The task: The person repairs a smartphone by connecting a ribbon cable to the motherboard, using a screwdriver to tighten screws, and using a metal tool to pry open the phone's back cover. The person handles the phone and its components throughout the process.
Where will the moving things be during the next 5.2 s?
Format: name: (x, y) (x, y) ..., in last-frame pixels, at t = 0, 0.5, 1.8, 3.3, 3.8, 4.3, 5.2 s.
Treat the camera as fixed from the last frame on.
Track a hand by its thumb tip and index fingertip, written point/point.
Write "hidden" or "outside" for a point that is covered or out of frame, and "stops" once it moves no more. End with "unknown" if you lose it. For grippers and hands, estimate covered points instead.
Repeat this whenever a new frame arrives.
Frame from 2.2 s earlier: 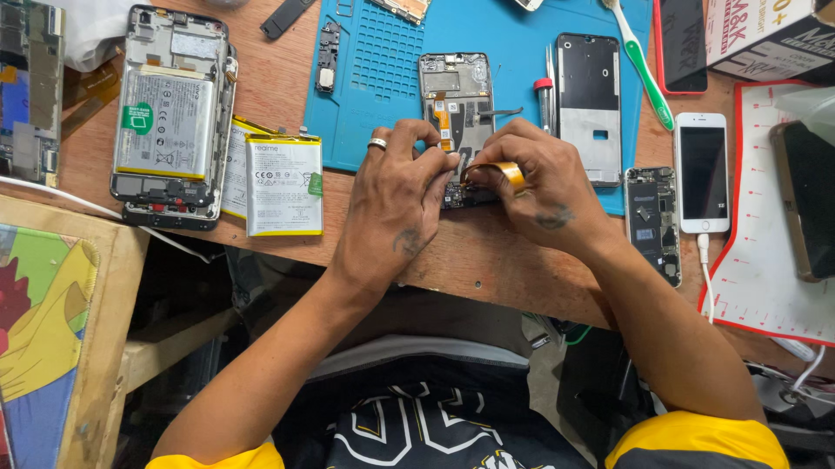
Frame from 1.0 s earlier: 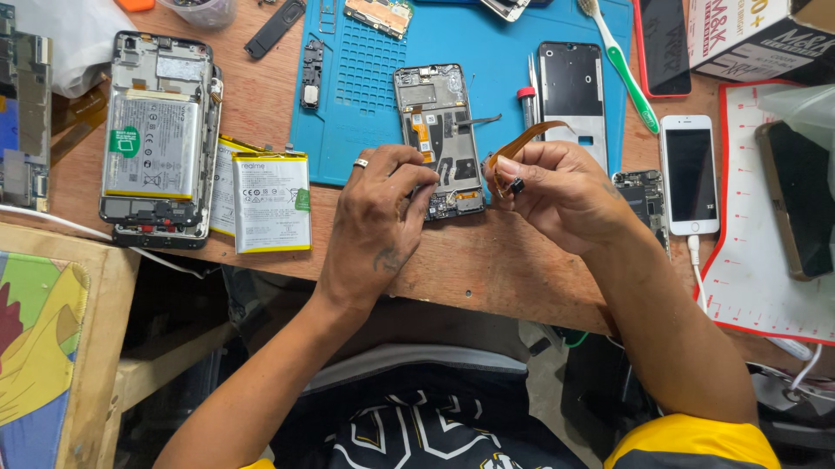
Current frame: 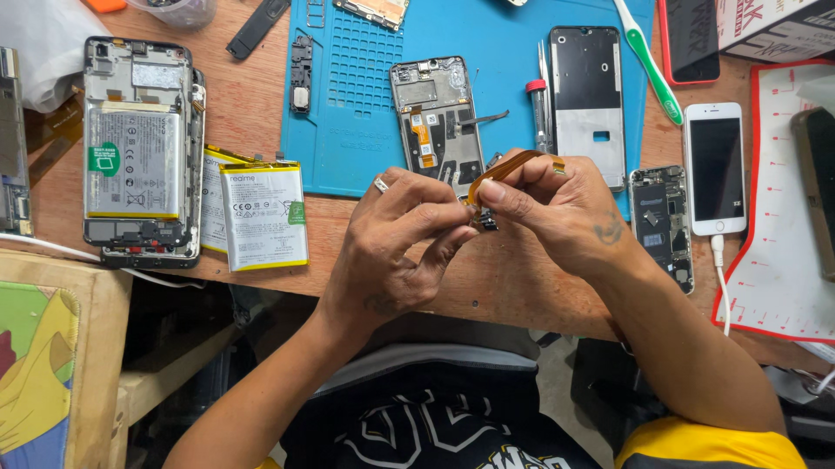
open phone chassis without battery: (440, 135) (445, 144) (445, 141) (411, 115) stops
orange ribbon cable: (511, 162) (524, 178) (524, 173) (221, 436) hidden hidden hidden
black speaker module: hidden (496, 164) (496, 164) hidden hidden hidden (469, 167)
left hand: (472, 235)/(468, 218) (460, 234)/(458, 208) (433, 231)/(448, 191) (210, 445)/(199, 446) outside outside (365, 296)/(354, 276)
right hand: (491, 194)/(485, 195) (499, 196)/(500, 192) (495, 194)/(497, 194) (430, 179)/(430, 175) unknown

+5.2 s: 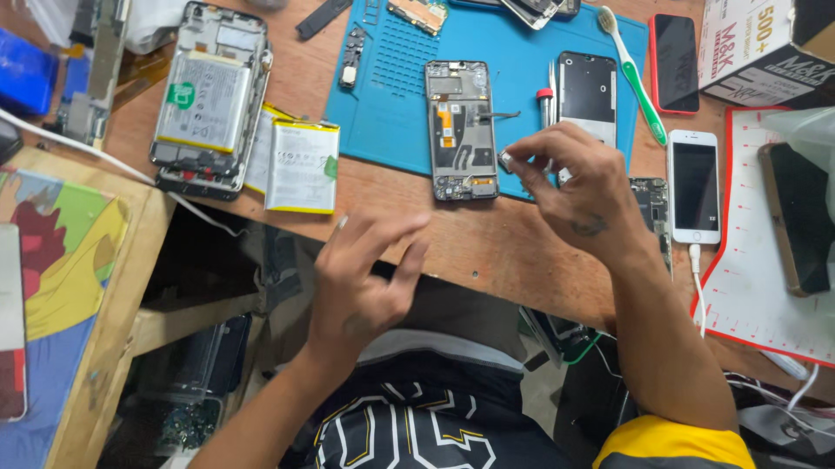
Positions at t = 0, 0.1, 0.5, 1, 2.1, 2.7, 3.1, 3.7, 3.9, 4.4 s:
open phone chassis without battery: (461, 130) (461, 130) (463, 143) (475, 150) (474, 155) (471, 155) stops
black speaker module: (510, 162) (530, 174) (510, 174) (487, 174) (490, 178) (534, 134) stops
metal tweezers: (549, 89) (549, 89) (549, 89) (549, 89) (549, 89) (549, 89) (549, 89) (549, 89) (573, 75) (567, 70)
left hand: (419, 246)/(415, 223) (457, 209)/(453, 173) (464, 208)/(460, 153) (451, 203)/(452, 160) (452, 204)/(453, 162) (453, 204)/(453, 164) (457, 202)/(455, 169) (454, 202)/(452, 173) stops
right hand: (511, 164)/(513, 153) (505, 174)/(507, 158) (472, 203)/(481, 167) (470, 204)/(473, 160) (467, 212)/(482, 175) (570, 127)/(581, 124) (584, 125)/(594, 115) (547, 124)/(568, 104) (549, 124)/(570, 108) (546, 124)/(553, 107)

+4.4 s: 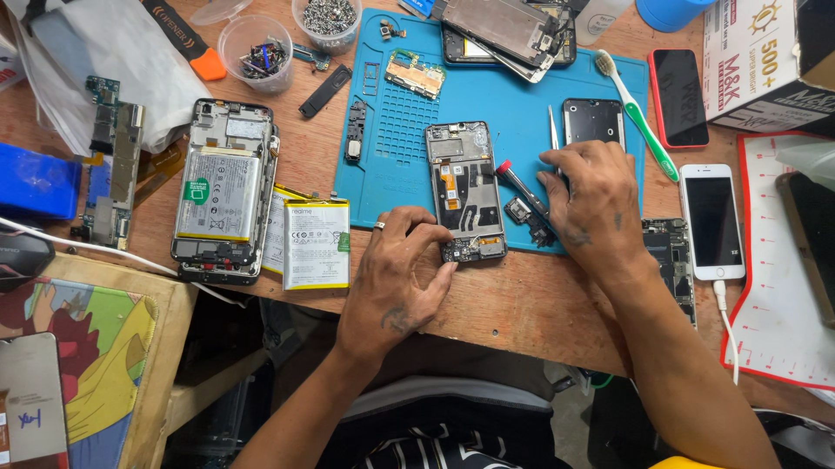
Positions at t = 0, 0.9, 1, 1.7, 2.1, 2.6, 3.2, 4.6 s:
metal tweezers: (553, 134) (554, 128) (549, 141) (499, 235) (495, 236) stops
right hand: (540, 177)/(545, 159) (557, 157)/(571, 158) (560, 168)/(573, 161) (525, 244)/(520, 231) (522, 244)/(521, 232) (522, 239)/(521, 233) (521, 237)/(517, 230) (513, 237)/(515, 229)

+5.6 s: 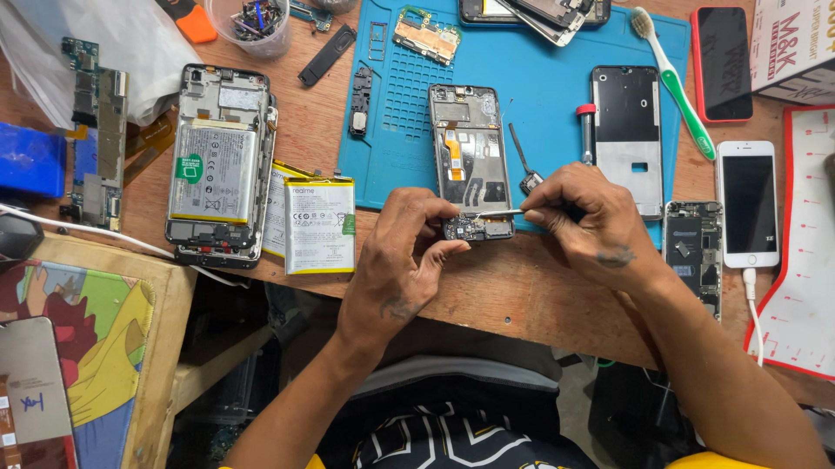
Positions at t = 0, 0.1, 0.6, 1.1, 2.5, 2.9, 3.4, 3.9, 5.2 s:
metal tweezers: (504, 212) (504, 212) (524, 212) (519, 212) (502, 213) (503, 213) (501, 218) (496, 223) (549, 146)
left hand: (466, 244)/(456, 208) (467, 244)/(456, 206) (469, 243)/(460, 207) (469, 242)/(459, 206) (466, 241)/(456, 212) (466, 239)/(458, 212) (464, 242)/(456, 213) (464, 244)/(456, 216) (446, 216)/(446, 182)
right hand: (527, 219)/(529, 211) (532, 216)/(532, 210) (545, 221)/(545, 216) (545, 217)/(537, 215) (532, 216)/(527, 209) (532, 214)/(530, 208) (534, 224)/(529, 214) (533, 219)/(520, 214) (546, 171)/(554, 151)

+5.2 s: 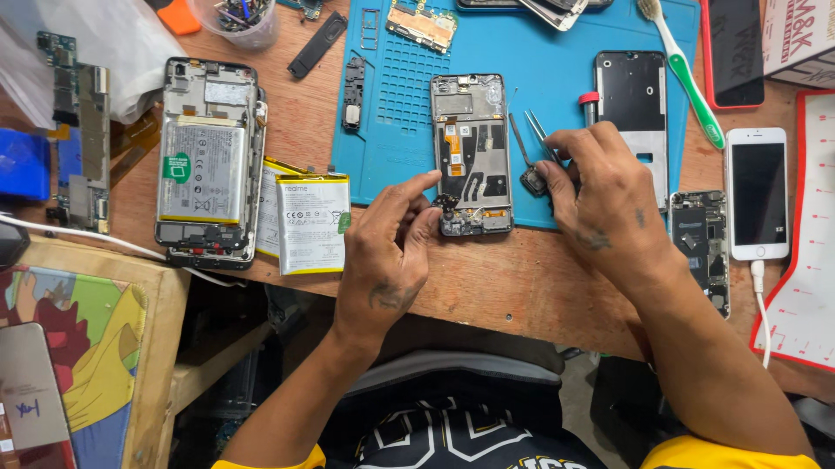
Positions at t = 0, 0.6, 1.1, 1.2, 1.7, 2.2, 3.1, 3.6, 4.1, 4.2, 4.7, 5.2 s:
open phone chassis without battery: (471, 155) (466, 152) (469, 151) (469, 152) (455, 139) (455, 139) (455, 139) (455, 139) (455, 139) (455, 139) (481, 131) (479, 134)
black speaker module: (535, 182) (535, 182) (535, 182) (535, 182) (535, 182) (535, 182) (535, 182) hidden hidden hidden (551, 174) hidden
metal tweezers: (544, 139) (539, 123) stops
small black plastic part: (445, 203) hidden hidden hidden (414, 196) (390, 174) (266, 464) hidden hidden hidden hidden hidden
left hand: (439, 213)/(438, 178) (430, 210)/(433, 185) (422, 213)/(434, 189) (421, 215)/(433, 190) (408, 211)/(402, 181) (381, 184)/(380, 157) (267, 463)/(259, 447) outside (281, 398)/(279, 383) (328, 367)/(327, 357) (478, 216)/(486, 194) (481, 216)/(478, 184)
right hand: (542, 165)/(550, 144) (456, 238)/(472, 202) (460, 236)/(473, 214) (461, 236)/(474, 215) (474, 213)/(485, 189) (480, 176)/(486, 161) (468, 199)/(474, 191) (467, 184)/(473, 172) (502, 178)/(509, 169) (516, 173)/(526, 162) (543, 182)/(546, 168) (530, 203)/(529, 176)

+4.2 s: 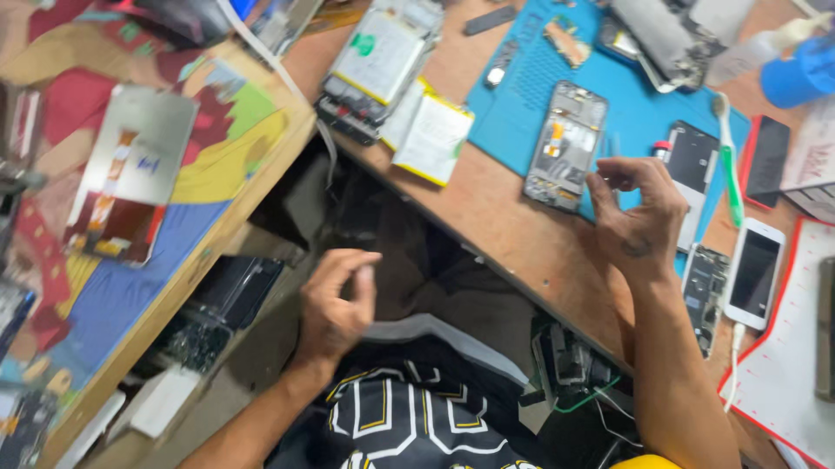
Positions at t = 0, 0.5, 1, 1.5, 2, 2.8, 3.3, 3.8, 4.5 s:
open phone chassis without battery: (565, 146) (568, 145) (559, 151) (556, 157) (557, 151) (559, 145) (581, 139) (587, 141) (584, 148)
left hand: (359, 272)/(365, 261) (568, 180)/(587, 162) (561, 190)/(574, 160) (567, 159)/(575, 147) (590, 120)/(586, 83) (591, 133)/(583, 124) (633, 164)/(625, 136) (659, 180)/(646, 87) (649, 173)/(642, 90)
right hand: (594, 177)/(606, 170) (620, 184)/(630, 172) (601, 199)/(612, 175) (592, 203)/(603, 178) (583, 212)/(600, 181) (593, 213)/(599, 183) (588, 211)/(644, 153) (622, 205)/(638, 159) (619, 204)/(624, 160)

